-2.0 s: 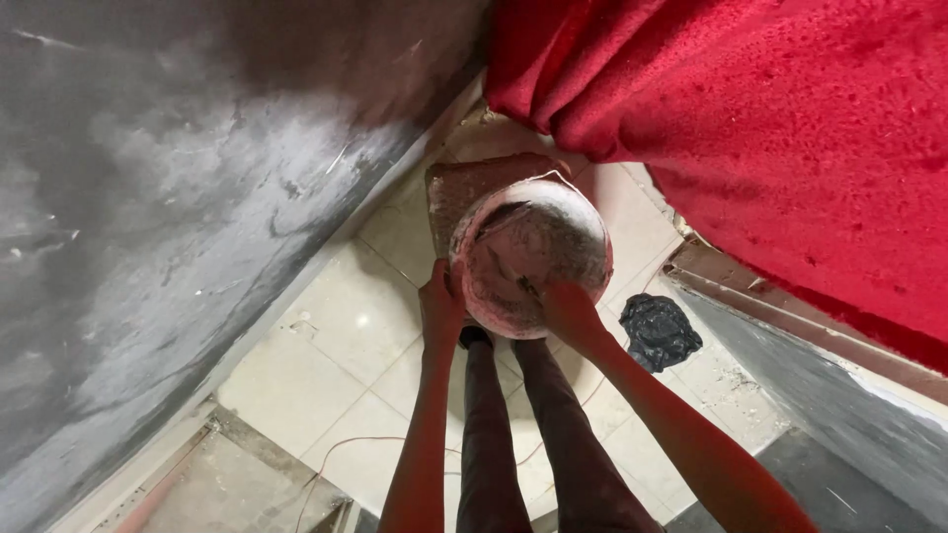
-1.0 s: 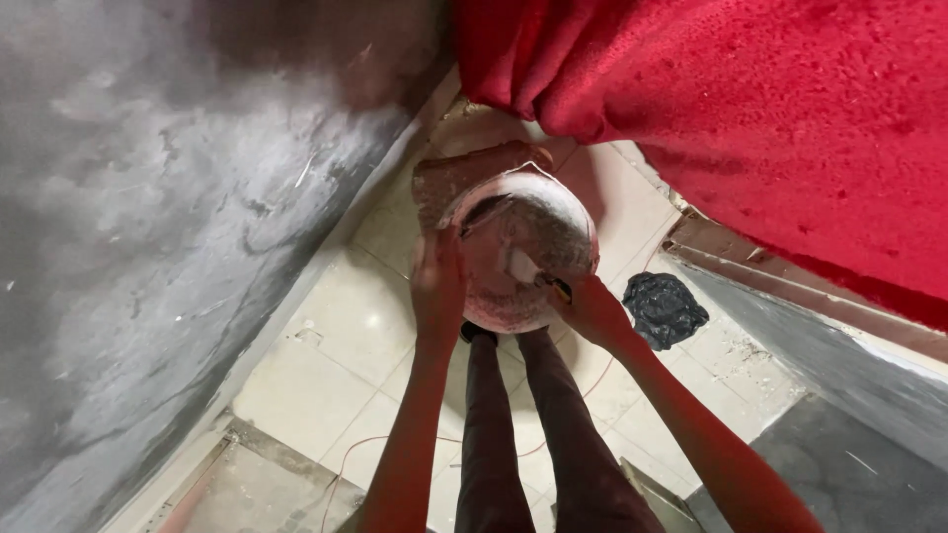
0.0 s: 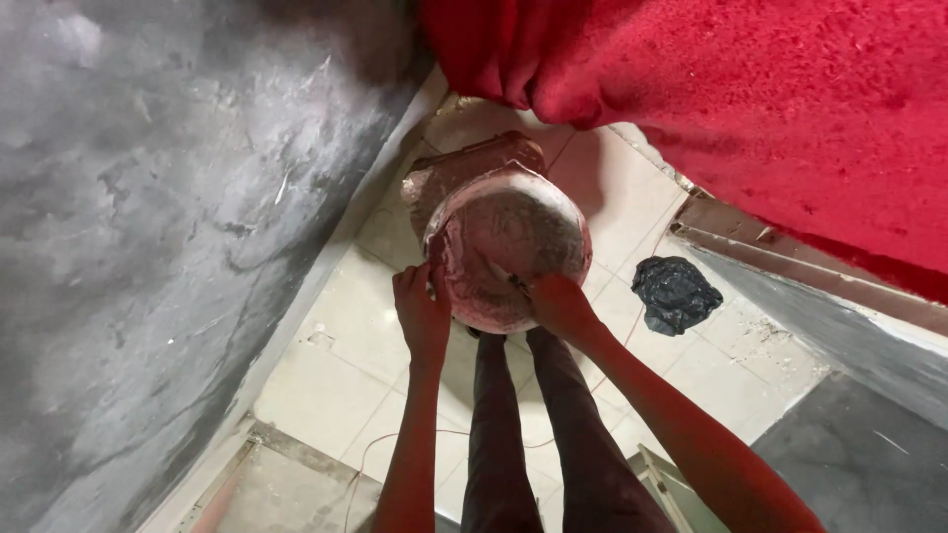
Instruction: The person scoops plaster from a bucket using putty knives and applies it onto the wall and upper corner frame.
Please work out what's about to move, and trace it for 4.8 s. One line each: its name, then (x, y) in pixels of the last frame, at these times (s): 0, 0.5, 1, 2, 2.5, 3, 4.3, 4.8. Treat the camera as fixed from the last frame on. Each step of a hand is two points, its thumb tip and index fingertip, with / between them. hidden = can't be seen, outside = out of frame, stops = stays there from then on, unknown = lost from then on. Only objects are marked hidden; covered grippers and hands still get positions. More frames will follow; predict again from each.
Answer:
putty knife with black and yellow handle: (511, 280) (536, 290) (571, 257) hidden hidden hidden hidden hidden
wide reddish plastic scraper: (441, 255) (431, 265) (453, 239) hidden hidden hidden hidden hidden
right hand: (528, 293)/(530, 290) (548, 299)/(543, 290) (590, 291)/(572, 274) unknown

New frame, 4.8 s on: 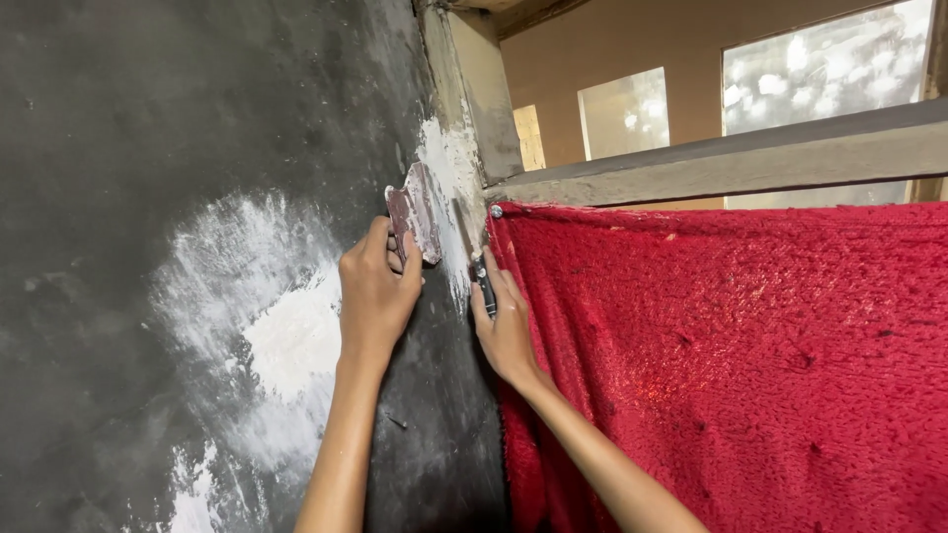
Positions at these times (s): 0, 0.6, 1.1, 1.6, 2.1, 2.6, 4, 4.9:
putty knife with black and yellow handle: (477, 259) (480, 265) (486, 278) (495, 271) (489, 266) (528, 356) outside outside
wide reddish plastic scraper: (415, 215) (421, 215) (425, 220) (424, 223) (427, 226) (439, 328) outside outside
left hand: (410, 234)/(403, 232) (416, 235)/(409, 234) (418, 239)/(412, 237) (419, 240)/(413, 239) (422, 241)/(416, 241) (437, 346)/(431, 353) outside outside
right hand: (476, 290)/(491, 249) (477, 295)/(493, 250) (484, 306)/(498, 260) (493, 300)/(506, 258) (488, 295)/(499, 254) (532, 395)/(536, 351) outside outside

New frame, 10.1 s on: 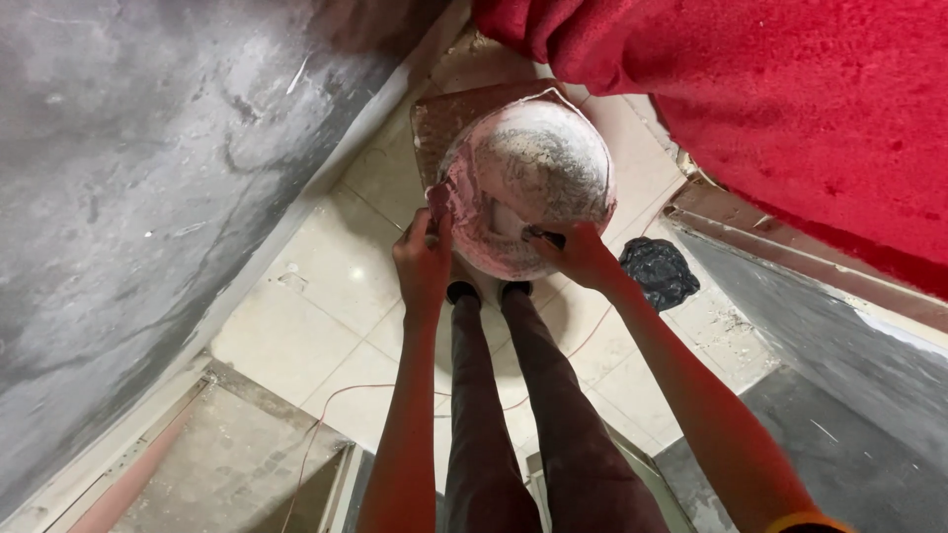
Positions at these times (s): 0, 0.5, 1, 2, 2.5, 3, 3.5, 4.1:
putty knife with black and yellow handle: (530, 232) (533, 224) (526, 238) (598, 212) outside hidden hidden hidden
wide reddish plastic scraper: (447, 192) (444, 198) (442, 199) (467, 169) outside hidden hidden hidden
left hand: (447, 216)/(439, 219) (445, 218)/(439, 221) (442, 219)/(439, 222) (460, 202)/(452, 196) outside unknown
right hand: (535, 244)/(532, 230) (535, 235)/(537, 222) (530, 246)/(531, 232) (615, 240)/(602, 219) outside/(888, 11) unknown

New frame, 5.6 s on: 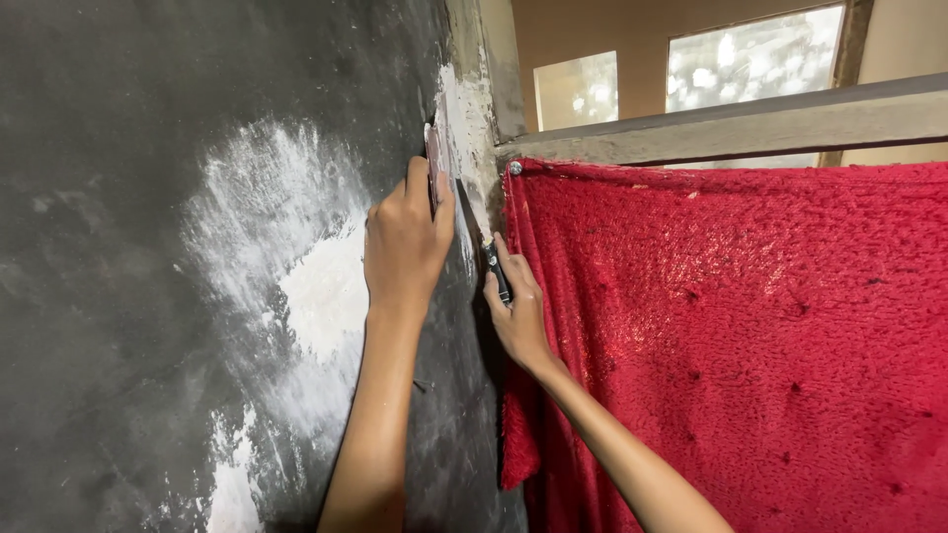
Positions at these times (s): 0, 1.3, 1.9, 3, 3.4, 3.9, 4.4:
wide reddish plastic scraper: (437, 152) (446, 155) (447, 155) (443, 151) (444, 161) stops
right hand: (488, 274)/(499, 230) (489, 265)/(503, 218) (492, 271)/(506, 226) (491, 257)/(505, 214) (493, 256)/(507, 212) (497, 269)/(509, 224) (498, 271)/(512, 223)

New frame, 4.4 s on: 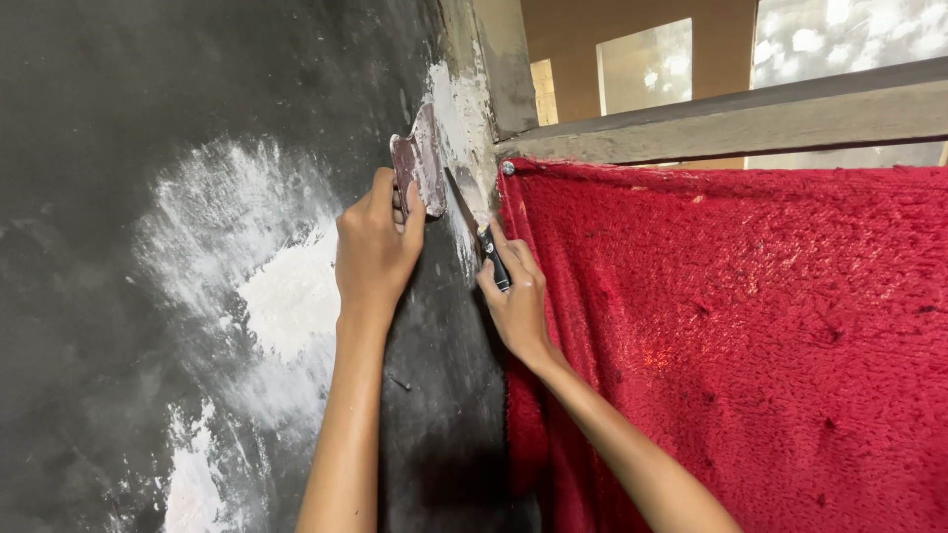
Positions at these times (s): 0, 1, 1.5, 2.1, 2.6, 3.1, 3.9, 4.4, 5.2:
putty knife with black and yellow handle: (484, 235) (476, 225) (493, 301) (581, 510) outside outside outside outside outside
wide reddish plastic scraper: (419, 163) (408, 181) (409, 275) (485, 500) outside outside outside outside outside
left hand: (415, 189)/(402, 188) (398, 199)/(389, 201) (401, 290)/(395, 288) (481, 517)/(474, 512) outside outside outside outside outside
right hand: (485, 263)/(494, 215) (480, 256)/(489, 211) (502, 337)/(501, 289) outside/(590, 502) outside outside outside outside outside

